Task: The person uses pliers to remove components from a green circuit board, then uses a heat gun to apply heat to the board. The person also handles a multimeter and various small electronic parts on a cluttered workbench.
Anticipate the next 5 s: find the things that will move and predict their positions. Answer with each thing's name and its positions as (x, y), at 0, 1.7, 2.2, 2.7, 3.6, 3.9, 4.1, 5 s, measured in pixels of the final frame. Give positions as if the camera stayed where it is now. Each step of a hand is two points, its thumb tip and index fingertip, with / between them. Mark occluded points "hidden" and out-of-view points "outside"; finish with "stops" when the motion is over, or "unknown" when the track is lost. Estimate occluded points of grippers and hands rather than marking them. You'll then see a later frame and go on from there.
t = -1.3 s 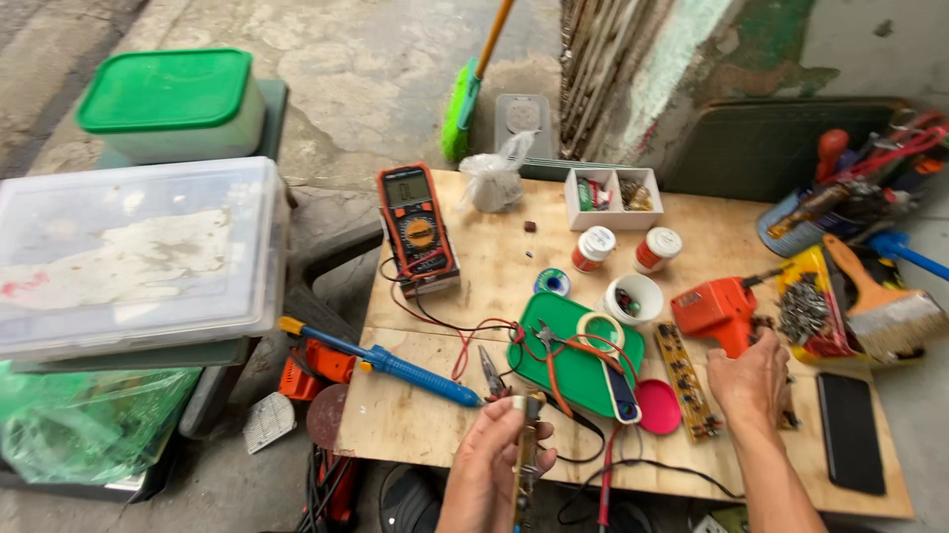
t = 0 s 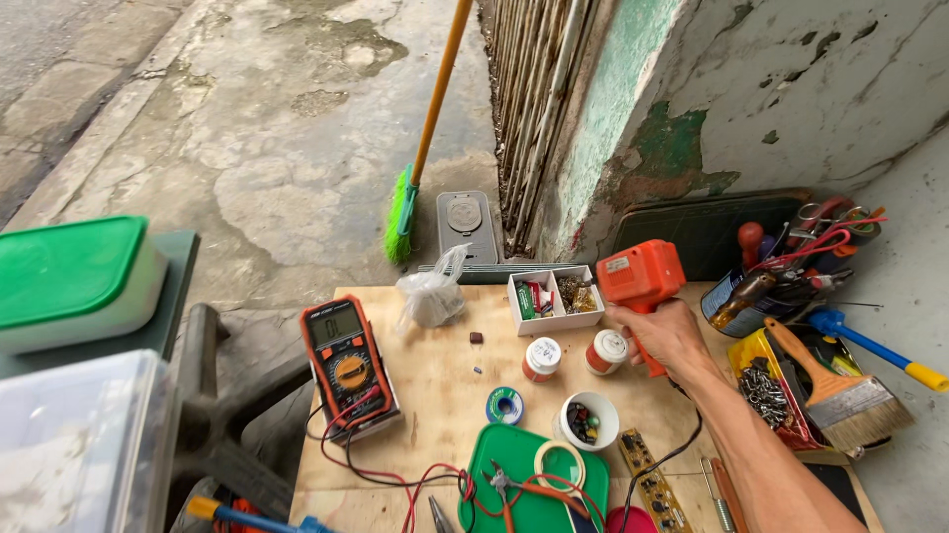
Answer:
orange soldering gun: (641, 278) (630, 274) (645, 286) outside outside stops
right hand: (609, 313)/(618, 326) (602, 299)/(612, 320) (612, 311)/(621, 332) outside outside outside outside outside

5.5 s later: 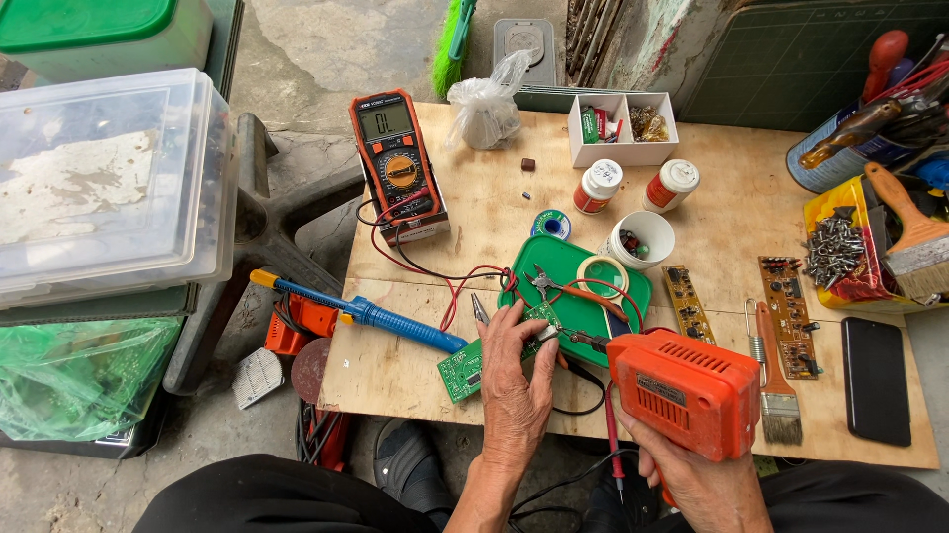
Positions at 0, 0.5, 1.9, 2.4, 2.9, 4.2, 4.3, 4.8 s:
orange soldering gun: (685, 394) (688, 391) (690, 391) (691, 388) (691, 384) (694, 400) (697, 401) (711, 404)
left hand: (550, 344)/(544, 326) (545, 340)/(545, 330) (547, 341)/(546, 334) (541, 342)/(544, 336) (545, 342)/(545, 330) (530, 341)/(537, 326) (525, 345)/(534, 322) (526, 366)/(521, 310)
right hand: (625, 420)/(635, 445) (628, 410)/(633, 433) (630, 411)/(633, 429) (631, 408)/(634, 430) (631, 407)/(632, 425) (635, 423)/(637, 445) (635, 421)/(640, 448) (649, 422)/(639, 430)

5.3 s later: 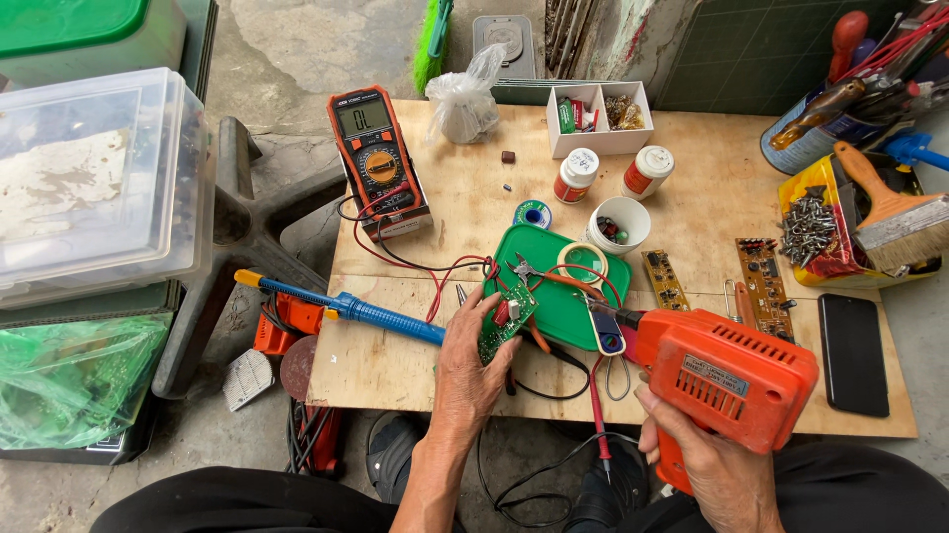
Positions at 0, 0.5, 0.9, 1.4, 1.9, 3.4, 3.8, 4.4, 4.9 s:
orange soldering gun: (722, 382) (780, 227) (727, 214) (709, 223) (701, 226) stops
green circuit board: (501, 326) (488, 313) (491, 340) (519, 363) (536, 402) (584, 471) (584, 472) (579, 476) (574, 478)
left hand: (515, 341)/(498, 297) (511, 326)/(472, 280) (519, 330)/(475, 288) (552, 345)/(499, 298) (578, 372)/(517, 326) (528, 421)/(508, 410) (529, 421)/(509, 412) (516, 419)/(505, 413) (517, 417)/(502, 413)
right hand: (646, 391)/(650, 441) (746, 266)/(783, 251) (721, 252)/(770, 232) (703, 255)/(738, 239) (604, 339)/(586, 343) (564, 416)/(560, 413) (563, 419)/(559, 415) (558, 422)/(553, 417) (555, 426)/(548, 421)

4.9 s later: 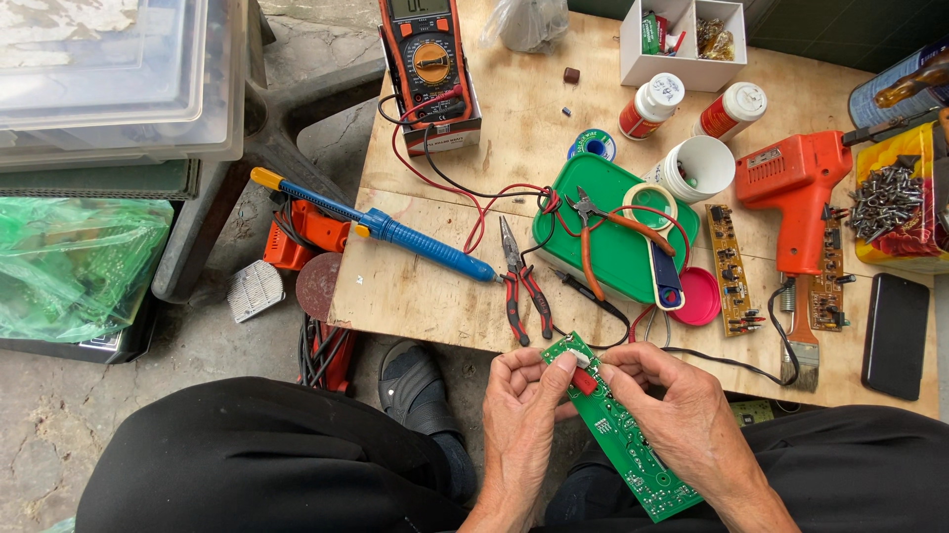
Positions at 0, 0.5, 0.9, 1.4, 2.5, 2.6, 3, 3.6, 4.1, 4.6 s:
left hand: (566, 360)/(542, 354) (557, 356)/(544, 353) (553, 357)/(543, 352) (539, 355)/(541, 356) (538, 358)/(539, 353) (538, 357)/(539, 353) (537, 357)/(538, 353) (538, 357)/(538, 353) (538, 357)/(539, 352) (549, 358)/(537, 350)

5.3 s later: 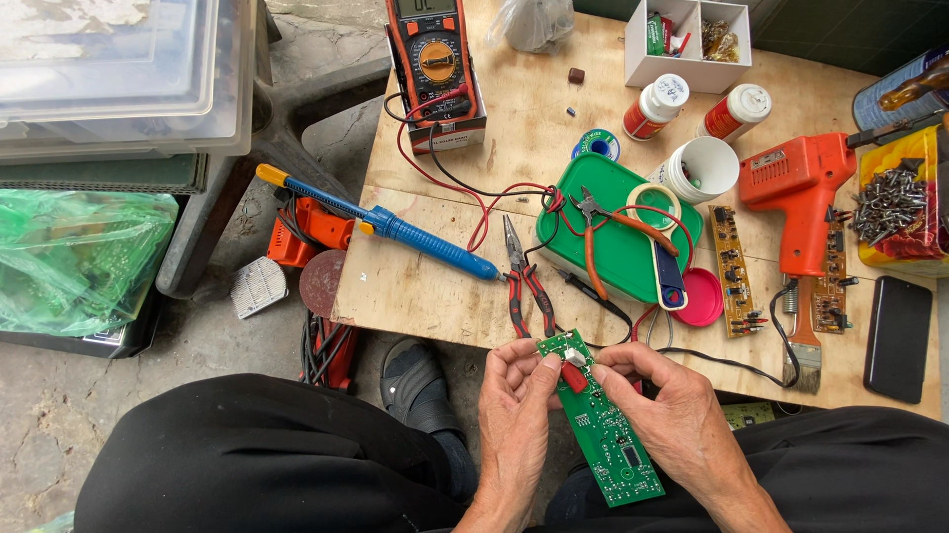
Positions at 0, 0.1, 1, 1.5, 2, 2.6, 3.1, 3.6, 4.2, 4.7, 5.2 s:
orange soldering gun: (802, 181) (802, 181) (802, 181) (802, 181) (802, 181) (802, 181) (802, 181) (802, 181) (794, 183) (829, 170) hidden
green circuit board: (599, 419) (599, 419) (576, 418) (573, 415) (569, 414) (553, 409) (539, 404) (550, 398) (535, 355) (512, 378) (448, 408)
left hand: (552, 359)/(538, 347) (551, 359)/(539, 347) (569, 359)/(558, 349) (571, 362)/(564, 352) (569, 360)/(560, 347) (566, 357)/(552, 336) (515, 329)/(559, 317) (525, 332)/(584, 316) (583, 351)/(526, 305) (540, 337)/(490, 304) (460, 355)/(429, 328)
right hand: (596, 374)/(590, 370) (596, 374)/(589, 370) (585, 375)/(581, 370) (584, 376)/(580, 368) (583, 378)/(579, 373) (569, 377)/(565, 368) (692, 331)/(692, 315) (838, 222)/(886, 216) (775, 231)/(802, 237) (802, 216)/(838, 215) unknown

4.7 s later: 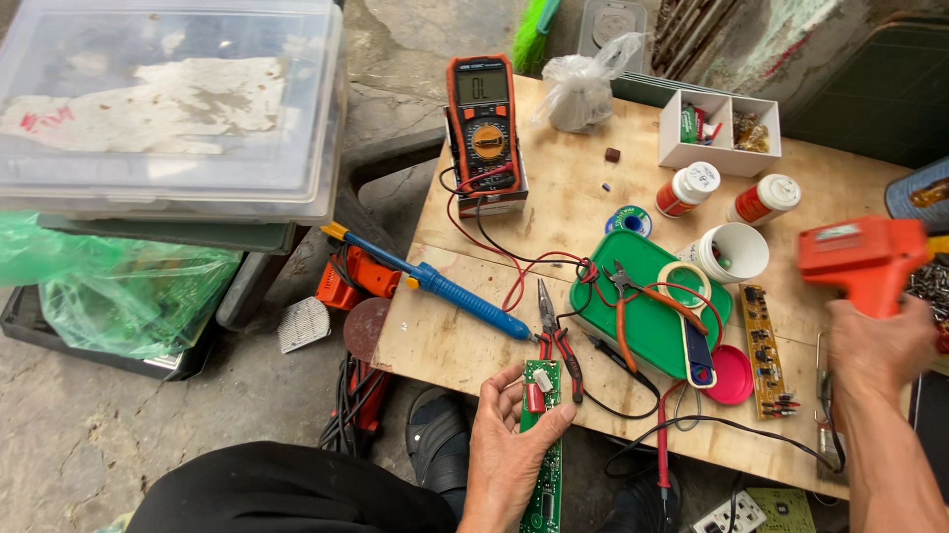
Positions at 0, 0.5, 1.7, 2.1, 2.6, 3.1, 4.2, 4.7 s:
orange soldering gun: (864, 259) hidden (577, 413) (575, 412) (572, 409) (573, 413) (563, 405) (566, 398)
green circuit board: (541, 446) (477, 470) (426, 440) (431, 442) (430, 443) (431, 447) (430, 446) (407, 422)
left hand: (571, 409)/(523, 368) (493, 420)/(463, 387) (458, 397)/(433, 354) (461, 398)/(436, 355) (462, 400)/(435, 359) (463, 401)/(436, 359) (450, 401)/(431, 360) (409, 390)/(396, 334)

